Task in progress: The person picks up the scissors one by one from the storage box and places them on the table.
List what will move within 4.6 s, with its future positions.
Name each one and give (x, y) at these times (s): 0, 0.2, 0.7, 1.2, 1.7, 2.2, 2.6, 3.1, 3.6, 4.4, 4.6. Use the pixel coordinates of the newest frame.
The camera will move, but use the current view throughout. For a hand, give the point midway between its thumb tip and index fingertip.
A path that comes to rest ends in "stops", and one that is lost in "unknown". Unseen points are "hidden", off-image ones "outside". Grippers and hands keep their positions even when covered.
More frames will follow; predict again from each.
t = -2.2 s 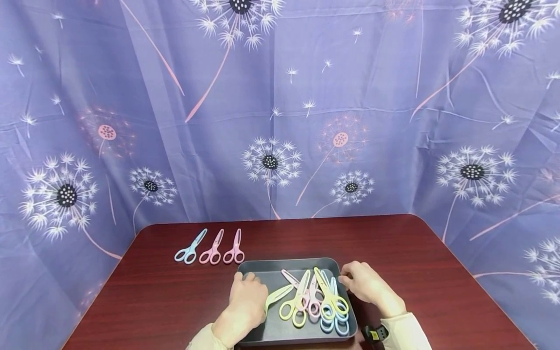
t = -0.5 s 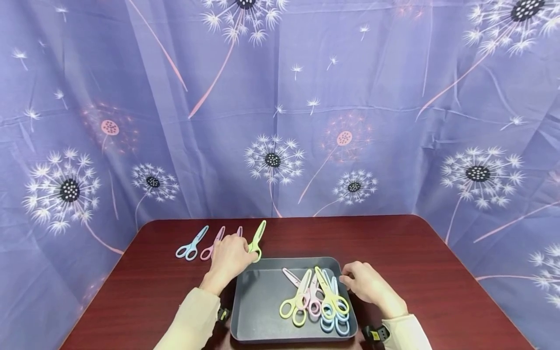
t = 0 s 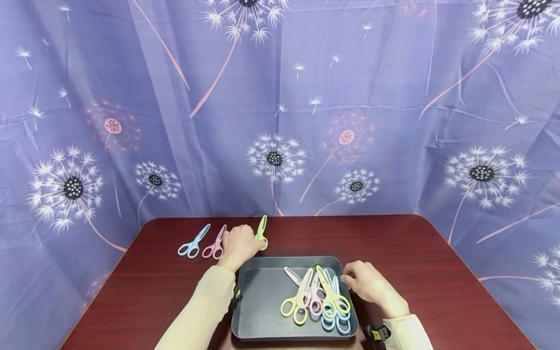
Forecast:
left hand: (260, 245) (262, 243) (266, 243) (266, 243) (265, 247) (266, 247) (266, 246) (267, 245) (272, 241) (286, 259) (289, 265)

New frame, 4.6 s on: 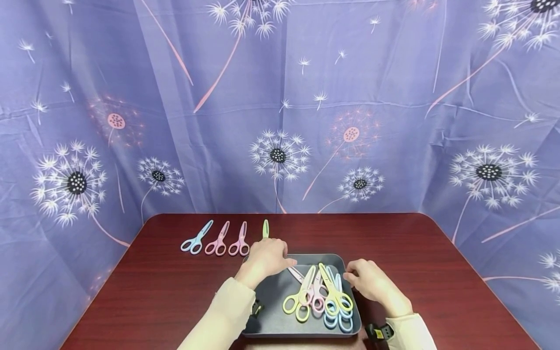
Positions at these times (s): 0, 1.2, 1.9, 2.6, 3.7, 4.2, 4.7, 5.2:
pink scissors: (317, 291) (317, 291) (317, 291) (317, 291) (310, 279) (308, 274) (310, 271) (301, 253)
left hand: (292, 262) (317, 298) (317, 298) (319, 297) (304, 288) (302, 284) (304, 283) (295, 262)

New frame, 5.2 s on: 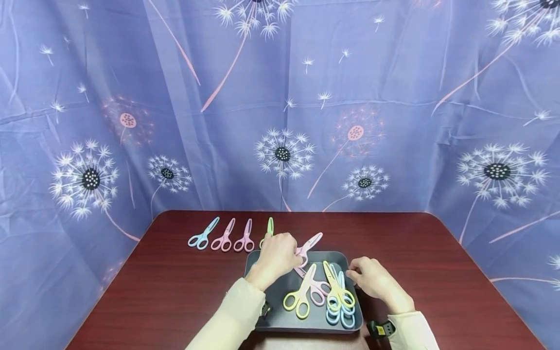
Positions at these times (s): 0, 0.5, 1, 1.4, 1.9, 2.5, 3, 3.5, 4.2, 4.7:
pink scissors: (304, 250) (303, 237) (299, 230) (297, 231) (297, 233) (296, 233) (296, 232) (293, 236) stops
left hand: (298, 259) (300, 246) (299, 235) (299, 235) (300, 234) (299, 236) (299, 236) (298, 230) (289, 231) (273, 248)

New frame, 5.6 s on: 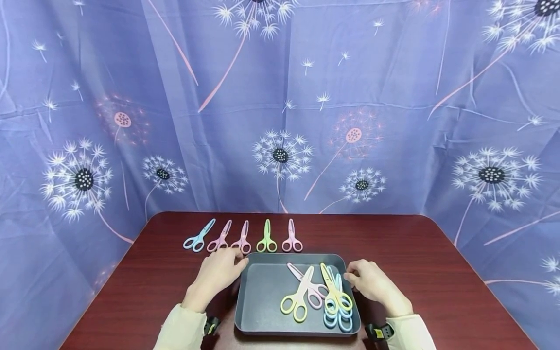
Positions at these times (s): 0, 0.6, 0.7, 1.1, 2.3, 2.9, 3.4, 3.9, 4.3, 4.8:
left hand: (249, 263) (247, 279) stops
right hand: (349, 279) (349, 279) (350, 280) (349, 279) (345, 270) (340, 300) (339, 302) (341, 302) (342, 303) (346, 303)

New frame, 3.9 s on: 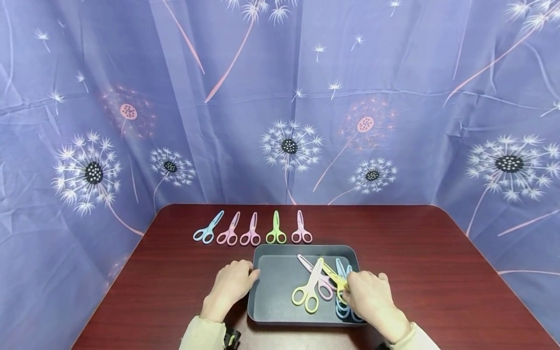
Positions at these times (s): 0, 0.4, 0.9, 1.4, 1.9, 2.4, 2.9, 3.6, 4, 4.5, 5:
yellow scissors: (339, 281) (339, 283) (340, 283) (357, 267) (355, 244) (339, 223) (330, 219) (327, 223) (327, 225) (325, 228) (321, 228)
right hand: (353, 295) (354, 296) (358, 295) (371, 280) (366, 255) (348, 234) (338, 227) (334, 227) (332, 231) (330, 235) (326, 234)

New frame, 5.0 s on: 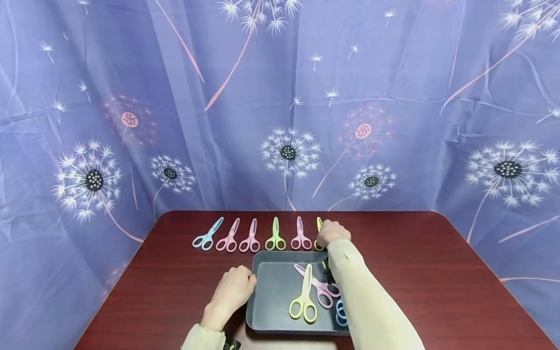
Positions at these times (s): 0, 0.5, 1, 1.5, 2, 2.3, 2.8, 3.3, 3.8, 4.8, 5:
blue scissors: (340, 306) (340, 306) (340, 306) (340, 306) (340, 306) (340, 306) (340, 306) (340, 306) (346, 289) (339, 288) (337, 288)
right hand: (326, 239) (325, 238) (329, 229) (331, 218) (338, 228) (343, 240) (347, 266) (350, 296) (352, 308) (350, 304) (350, 303)

